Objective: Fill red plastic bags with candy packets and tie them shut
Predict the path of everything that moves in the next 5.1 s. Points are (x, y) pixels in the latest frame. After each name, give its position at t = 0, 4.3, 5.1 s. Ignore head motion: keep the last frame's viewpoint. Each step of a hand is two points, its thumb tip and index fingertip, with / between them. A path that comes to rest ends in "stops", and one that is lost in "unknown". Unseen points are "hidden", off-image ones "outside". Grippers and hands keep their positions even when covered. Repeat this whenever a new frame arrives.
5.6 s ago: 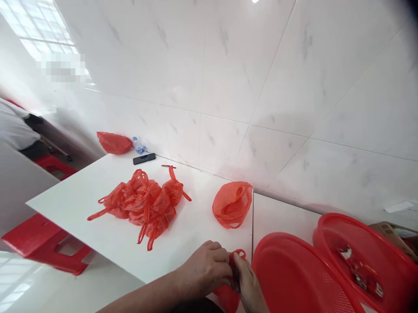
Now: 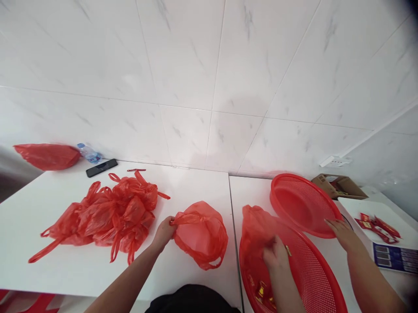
red plastic bag: (201, 235) (194, 239) (215, 232)
handful of candy packets: (266, 287) (192, 230) hidden
left hand: (178, 226)/(179, 223) (180, 218)/(174, 213) (179, 228)/(179, 225)

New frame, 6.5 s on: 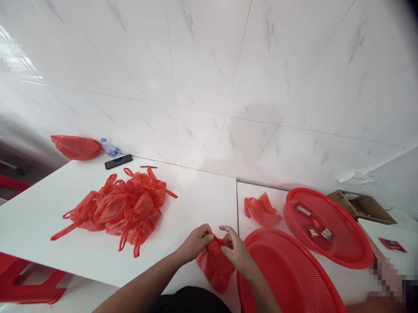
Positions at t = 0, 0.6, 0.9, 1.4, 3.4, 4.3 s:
red plastic bag: (216, 263) (220, 262) (218, 260) (212, 256) (145, 192) (145, 192)
red plastic bag: (263, 210) (263, 210) (263, 210) (263, 210) (234, 204) (206, 225)
left hand: (211, 237)/(209, 240) (200, 256)/(201, 256) (195, 270)/(199, 255) (198, 248)/(204, 244) (183, 234)/(188, 217) (194, 215)/(194, 219)
right hand: (222, 244)/(218, 231) (232, 237)/(227, 233) (242, 240)/(239, 232) (239, 248)/(240, 238) (224, 218)/(224, 218) (239, 228)/(237, 220)

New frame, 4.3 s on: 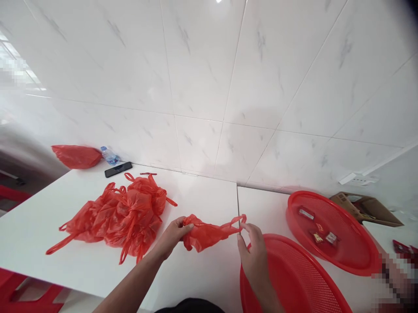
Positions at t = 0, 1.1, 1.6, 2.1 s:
red plastic bag: (206, 234) (198, 241) (212, 229) (211, 231)
left hand: (194, 224)/(194, 228) (197, 225)/(193, 241) (193, 231)/(190, 219) (189, 214)/(191, 222)
right hand: (239, 236)/(237, 227) (206, 236)/(201, 243) (216, 239)/(218, 233) (224, 235)/(223, 233)

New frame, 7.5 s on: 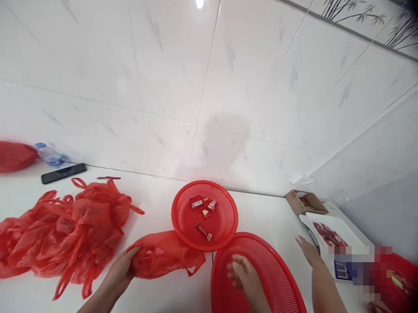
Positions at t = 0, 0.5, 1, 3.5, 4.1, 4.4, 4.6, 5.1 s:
red plastic bag: (163, 255) (165, 255) hidden (173, 249) (178, 250) (175, 249) (172, 250) (166, 248)
round red plastic basket: (259, 280) (259, 280) hidden (290, 235) stops
handful of candy packets: (203, 211) (203, 211) (203, 211) (226, 263) (181, 272) (183, 242) (172, 241) (171, 244)

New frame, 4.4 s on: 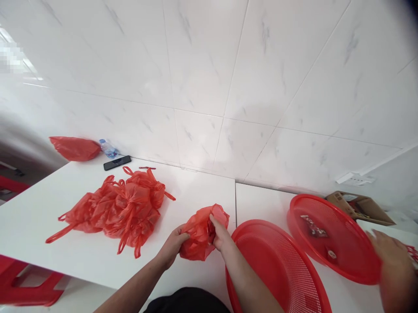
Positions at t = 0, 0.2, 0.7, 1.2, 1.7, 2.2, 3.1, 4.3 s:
red plastic bag: (202, 233) (200, 233) (195, 231) (191, 233) (197, 252) (205, 251) (205, 253) (208, 255)
handful of candy packets: (210, 228) (201, 225) (200, 228) (199, 236) (204, 252) hidden hidden hidden
left hand: (193, 238)/(197, 231) (187, 233)/(190, 225) (176, 228)/(178, 216) (160, 219)/(169, 213) (191, 216)/(190, 216) (198, 229)/(201, 209) (210, 238)/(214, 242) (209, 236)/(210, 245)
right hand: (210, 213)/(207, 222) (210, 214)/(207, 217) (220, 222)/(220, 224) (236, 213)/(234, 219) (215, 236)/(215, 215) (211, 228)/(210, 236) (207, 230)/(211, 237) (218, 228)/(215, 237)

